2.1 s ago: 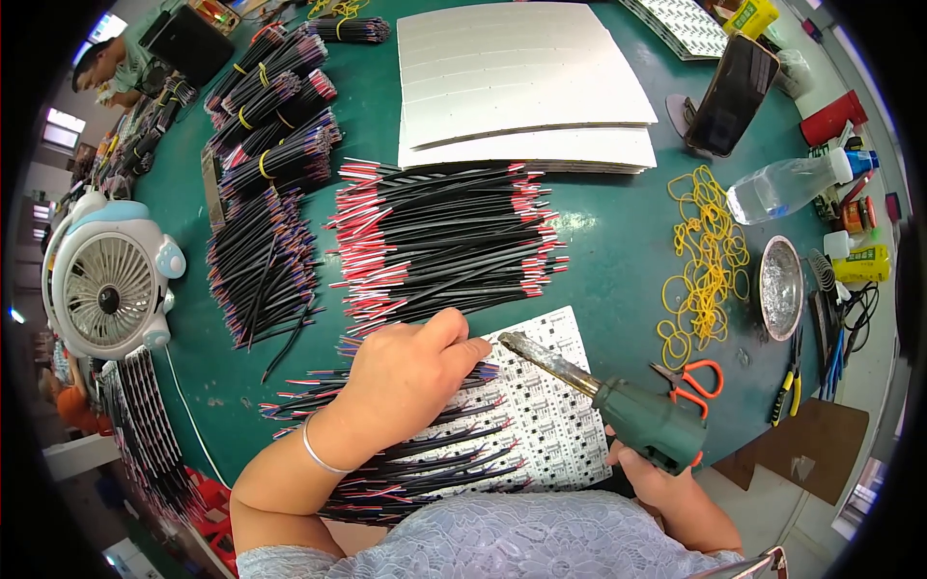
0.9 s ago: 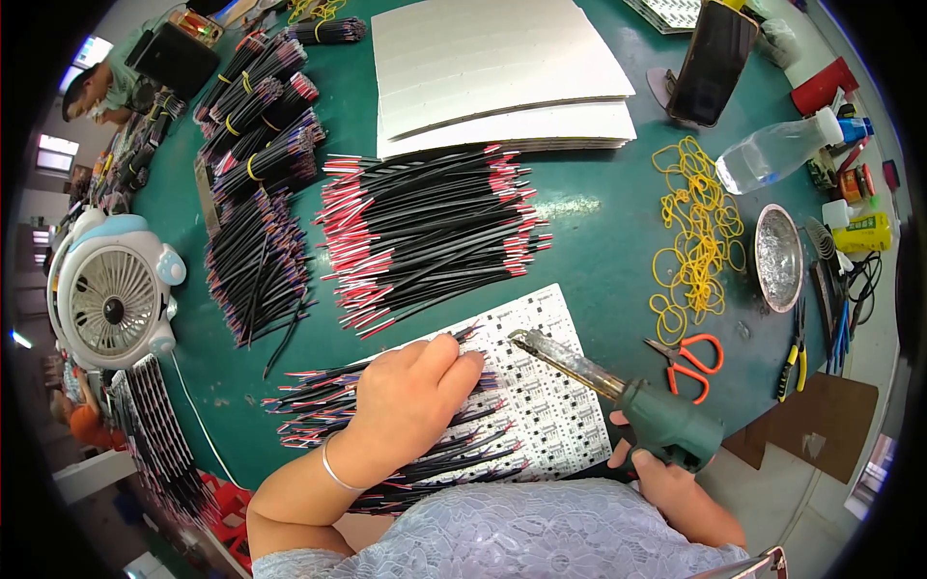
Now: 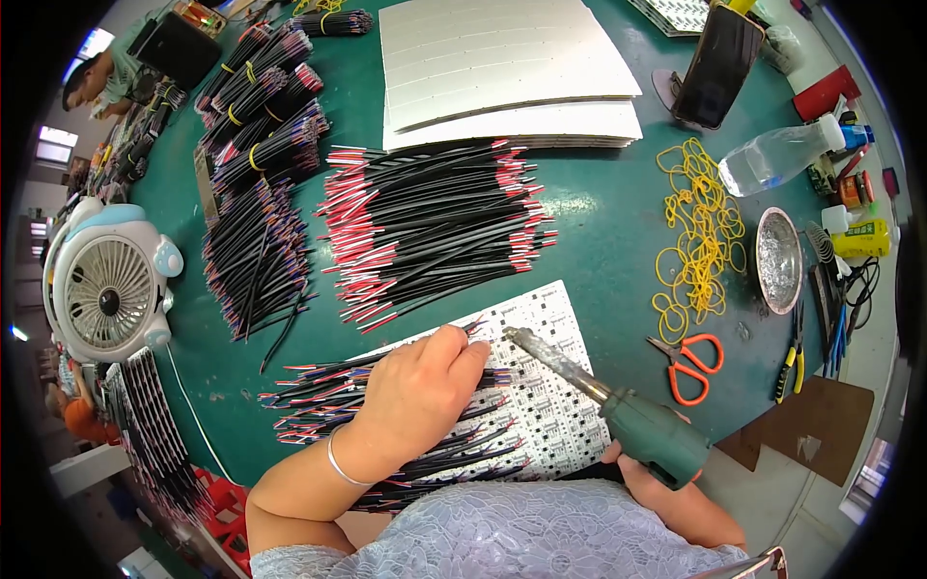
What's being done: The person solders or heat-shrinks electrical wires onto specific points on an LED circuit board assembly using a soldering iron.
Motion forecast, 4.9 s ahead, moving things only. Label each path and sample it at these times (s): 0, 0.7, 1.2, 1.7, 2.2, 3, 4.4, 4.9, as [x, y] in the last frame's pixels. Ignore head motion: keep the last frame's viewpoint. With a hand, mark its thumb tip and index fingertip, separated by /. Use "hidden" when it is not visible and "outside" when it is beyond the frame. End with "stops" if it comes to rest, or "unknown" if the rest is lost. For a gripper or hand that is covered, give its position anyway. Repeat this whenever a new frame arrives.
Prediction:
green soldering gun: [633, 417] [616, 424] [684, 402] [647, 428] [639, 429] [619, 435] [673, 434] [630, 448]
handful of black wires with purple tips: [488, 379] [497, 386] [476, 399] [487, 395] [496, 397] [496, 398] [489, 429] [500, 424]
left hand: [460, 369]/[479, 351] [469, 376]/[481, 360] [468, 403]/[484, 371] [473, 392]/[485, 373] [467, 396]/[488, 377] [472, 394]/[492, 370] [480, 437]/[493, 408] [478, 420]/[499, 399]
right hand: [606, 450]/[599, 424] [603, 457]/[604, 429] [654, 455]/[660, 392] [621, 467]/[619, 435] [621, 471]/[616, 429] [609, 463]/[608, 441] [644, 474]/[640, 434] [612, 484]/[613, 453]

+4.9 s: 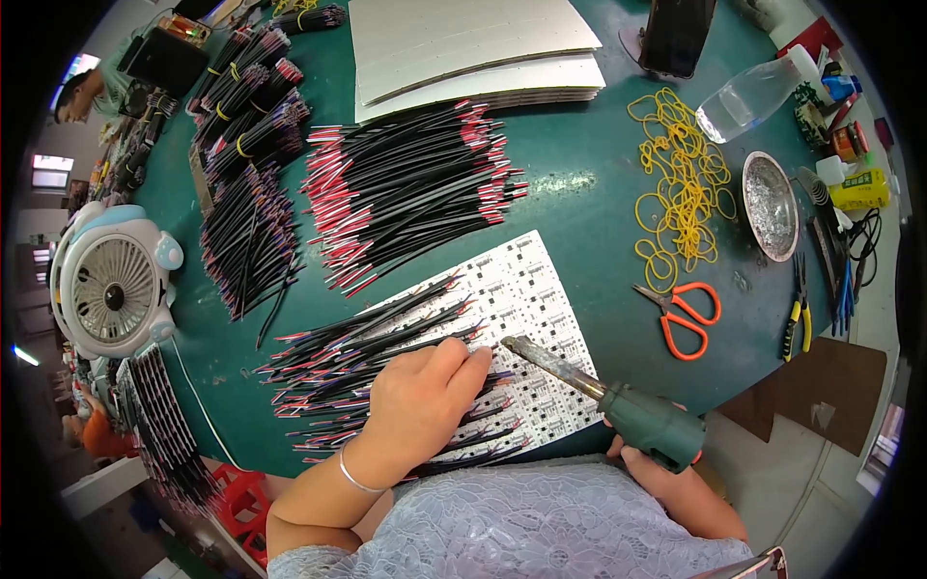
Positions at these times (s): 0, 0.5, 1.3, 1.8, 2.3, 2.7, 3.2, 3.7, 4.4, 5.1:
green soldering gun: [630, 410] [619, 413] [624, 415] [679, 405] [632, 428] [623, 433] [637, 432] [617, 441] [664, 438] [630, 444]
handful of black wires with purple tips: [488, 384] [492, 383] [491, 383] [482, 410] [496, 402] [498, 403] [494, 401] [503, 406] [498, 408] [504, 422]
left hand: [465, 381]/[485, 357] [467, 380]/[484, 355] [470, 378]/[484, 358] [473, 393]/[490, 372] [465, 397]/[494, 374] [468, 395]/[495, 374] [472, 393]/[492, 374] [477, 400]/[499, 380] [476, 422]/[486, 405] [477, 415]/[500, 394]
right hand: [613, 449]/[613, 416] [614, 438]/[611, 419] [611, 446]/[612, 422] [646, 448]/[643, 404] [613, 465]/[614, 440] [613, 460]/[612, 442] [614, 469]/[614, 441] [612, 468]/[612, 445] [638, 480]/[638, 426] [609, 478]/[612, 455]

